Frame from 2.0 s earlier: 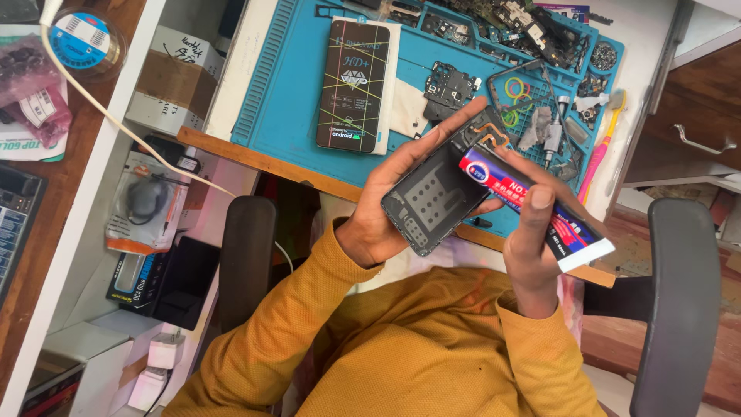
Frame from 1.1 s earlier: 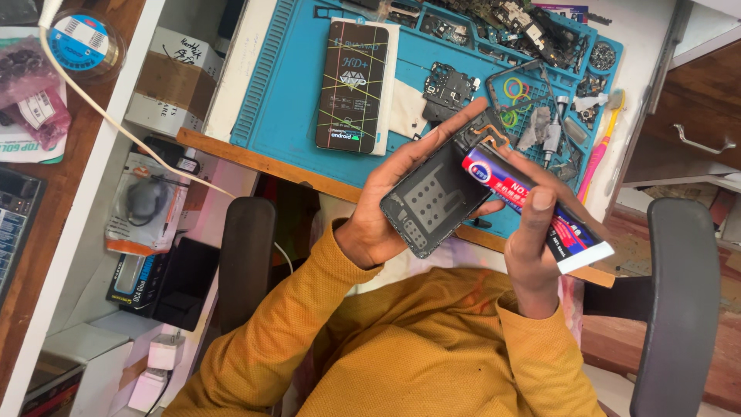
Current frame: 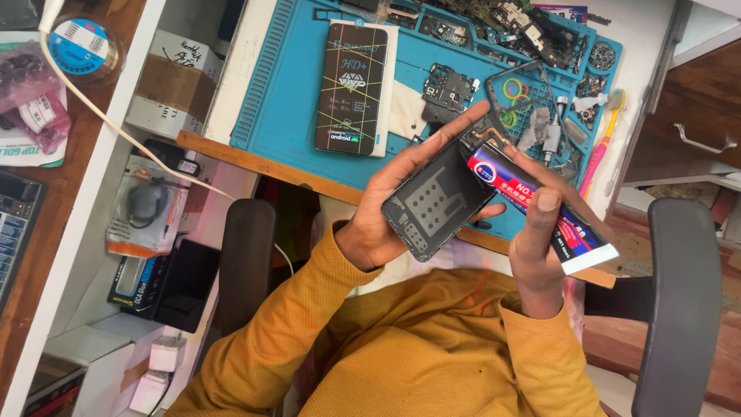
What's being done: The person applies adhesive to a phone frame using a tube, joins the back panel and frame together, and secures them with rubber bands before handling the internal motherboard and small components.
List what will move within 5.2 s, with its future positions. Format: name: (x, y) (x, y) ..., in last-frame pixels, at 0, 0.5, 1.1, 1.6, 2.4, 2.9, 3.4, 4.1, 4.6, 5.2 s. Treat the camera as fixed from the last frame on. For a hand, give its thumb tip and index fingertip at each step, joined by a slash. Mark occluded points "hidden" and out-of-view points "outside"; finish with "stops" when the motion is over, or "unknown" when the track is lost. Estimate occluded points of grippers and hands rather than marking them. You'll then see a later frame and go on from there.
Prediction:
red and blue adhesive tube: (537, 206) (549, 199) (559, 197) (568, 193) (573, 198) (590, 196) (550, 198) stops
left hand: (431, 138)/(479, 109) (433, 141)/(481, 111) (439, 144)/(485, 107) (441, 146)/(485, 111) (450, 154)/(491, 114) (453, 155)/(472, 99) (437, 136)/(491, 123) (439, 138)/(494, 128) stops
right hand: (548, 188)/(523, 159) (561, 183)/(535, 159) (572, 180)/(542, 155) (584, 175)/(551, 152) (588, 184)/(561, 156) (621, 182)/(579, 155) (562, 186)/(534, 157) (560, 189)/(534, 160) (559, 192)/(533, 163) (564, 189)/(538, 161)

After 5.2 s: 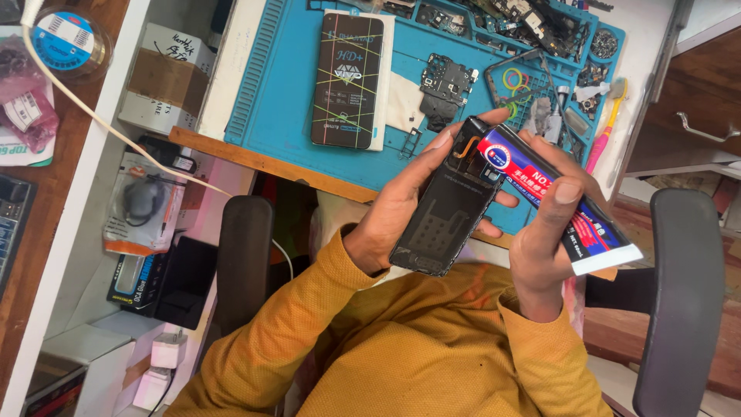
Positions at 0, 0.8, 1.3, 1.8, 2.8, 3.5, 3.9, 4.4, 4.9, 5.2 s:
blue phone back panel with black inner side: (449, 197) (428, 175) (401, 137) (346, 112) (385, 150) (385, 144) (383, 144) (383, 143) (384, 146) (383, 136)
red and blue adhesive tube: (553, 196) (548, 156) (445, 170) (418, 165) (439, 166) (435, 166) stops
small black tube cap: hidden (478, 220) (478, 220) (479, 217) (525, 185) (506, 184) (499, 185) (491, 186) (482, 192) (463, 175)
left hand: (440, 133)/(496, 121) (474, 184)/(465, 111) (440, 195)/(446, 131) (454, 178)/(435, 127) (439, 178)/(432, 139) (436, 182)/(429, 144) (435, 184)/(429, 146) (434, 179)/(428, 144) (427, 190)/(424, 147) (428, 186)/(420, 144)
right hand: (567, 183)/(539, 154) (606, 159)/(553, 124) (597, 177)/(505, 168) (490, 220)/(484, 210) (529, 191)/(530, 170) (506, 179)/(509, 162) (503, 181)/(505, 165) (497, 182)/(501, 164) (519, 205)/(505, 177) (486, 193)/(485, 169)

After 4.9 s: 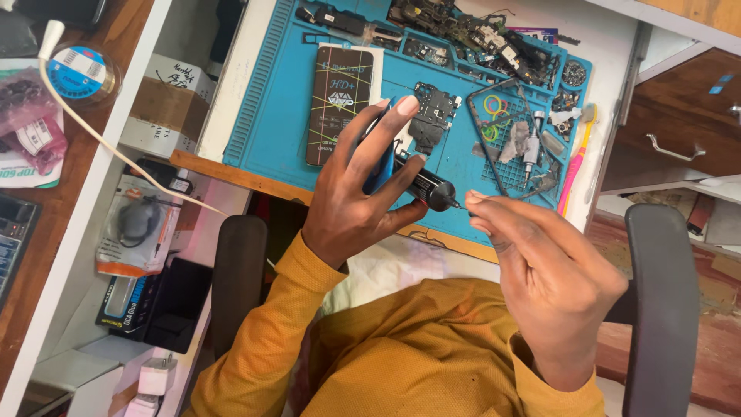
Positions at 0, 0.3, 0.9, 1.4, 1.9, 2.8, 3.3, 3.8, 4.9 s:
blue phone back panel with black inner side: (379, 166) (378, 156) (339, 135) (325, 155) (352, 166) (652, 155) (703, 126) (738, 127) (574, 172)
red and blue adhesive tube: (426, 186) (423, 183) (396, 178) (409, 94) (388, 101) stops
small black tube cap: (470, 208) (453, 193) (376, 127) (404, 34) stops
thin hollow phone frame: (514, 139) (514, 139) (514, 139) (514, 139) (514, 139) (514, 139) (524, 150) (553, 157) (538, 178)
left hand: (419, 206)/(416, 166) (420, 203)/(412, 164) (413, 185)/(403, 146) (341, 110)/(338, 70) (355, 132)/(276, 56) (489, 105)/(491, 98) (491, 113)/(484, 94) (520, 119)/(515, 124) (481, 128)/(503, 116)
right hand: (504, 220)/(489, 194) (473, 209)/(472, 188) (412, 202)/(396, 179) (422, 117)/(422, 107) (415, 134)/(418, 123) (737, 159)/(646, 136) outside/(711, 112) outside/(720, 92) (601, 199)/(600, 119)

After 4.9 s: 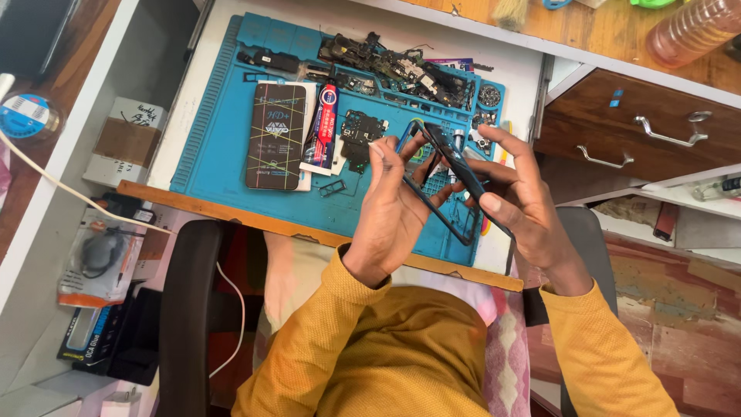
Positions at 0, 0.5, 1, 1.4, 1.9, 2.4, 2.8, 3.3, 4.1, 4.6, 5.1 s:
blue phone back panel with black inner side: (465, 177) (443, 184) (445, 187) (439, 184) (437, 188) (433, 188) (429, 188) (424, 185) (395, 187) (400, 199) (400, 194)
thin hollow phone frame: (437, 185) (428, 190) (429, 192) (429, 191) (432, 191) (430, 191) (428, 189) (423, 186) (395, 185) (400, 196) (400, 193)
left hand: (377, 144)/(404, 134) (363, 147)/(392, 139) (364, 149)/(389, 145) (360, 146)/(389, 133) (360, 149)/(394, 134) (364, 150)/(400, 133) (420, 161)/(416, 122) (419, 160)/(423, 124) (346, 171)/(346, 128) (386, 191)/(387, 161) (390, 172)/(383, 140)
right hand: (484, 199)/(484, 131) (453, 219)/(460, 146) (435, 229)/(461, 146) (430, 227)/(461, 144) (429, 228)/(448, 156) (424, 235)/(441, 163) (422, 234)/(442, 163) (416, 223)/(443, 164) (473, 206)/(475, 186) (465, 207)/(474, 196) (456, 204)/(457, 191)

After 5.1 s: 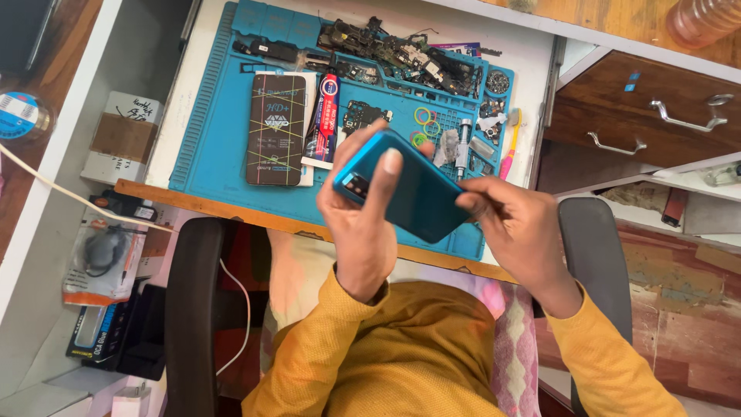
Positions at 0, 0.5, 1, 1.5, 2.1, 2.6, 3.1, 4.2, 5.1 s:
blue phone back panel with black inner side: (403, 188) (398, 185) (381, 175) (400, 164) (408, 162) (413, 160) (418, 162) (409, 176) (428, 242)
thin hollow phone frame: (403, 186) (398, 185) (381, 175) (400, 164) (408, 162) (413, 160) (418, 162) (409, 176) (428, 242)
left hand: (392, 165)/(384, 131) (395, 179)/(335, 106) (371, 162)/(316, 115) (362, 157)/(303, 105) (401, 174)/(386, 134) (399, 173)/(391, 150) (398, 171)/(385, 152) (388, 162)/(386, 191) (426, 210)/(418, 203)
right hand: (461, 197)/(462, 184) (457, 206)/(441, 173) (457, 218)/(449, 198) (468, 192)/(471, 170) (464, 193)/(451, 178) (469, 187)/(452, 196) (454, 218)/(446, 200) (452, 210)/(443, 201) (479, 189)/(462, 179)

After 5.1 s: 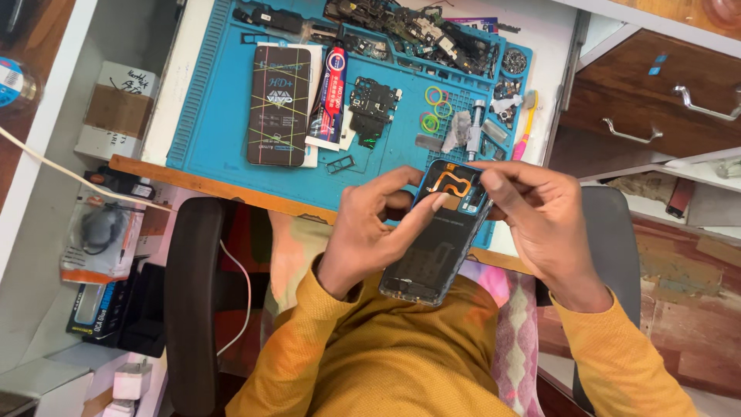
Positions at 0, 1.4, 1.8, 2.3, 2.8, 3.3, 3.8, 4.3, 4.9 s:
blue phone back panel with black inner side: (437, 233) (427, 237) (446, 240) (449, 215) (448, 213) (448, 218) (446, 214) (442, 216) (445, 229)
thin hollow phone frame: (437, 233) (427, 237) (446, 240) (449, 215) (448, 213) (448, 218) (446, 214) (442, 216) (445, 229)
left hand: (436, 199)/(428, 191) (426, 176)/(426, 172) (442, 189)/(440, 169) (438, 195)/(440, 181) (439, 194)/(434, 181) (429, 190)/(416, 176) (438, 195)/(424, 159) (432, 195)/(430, 168) (452, 211)/(440, 173)
right hand: (493, 178)/(474, 166) (469, 190)/(455, 181) (482, 182)/(476, 169) (486, 176)/(481, 163) (494, 170)/(486, 157) (488, 173)/(484, 160) stops

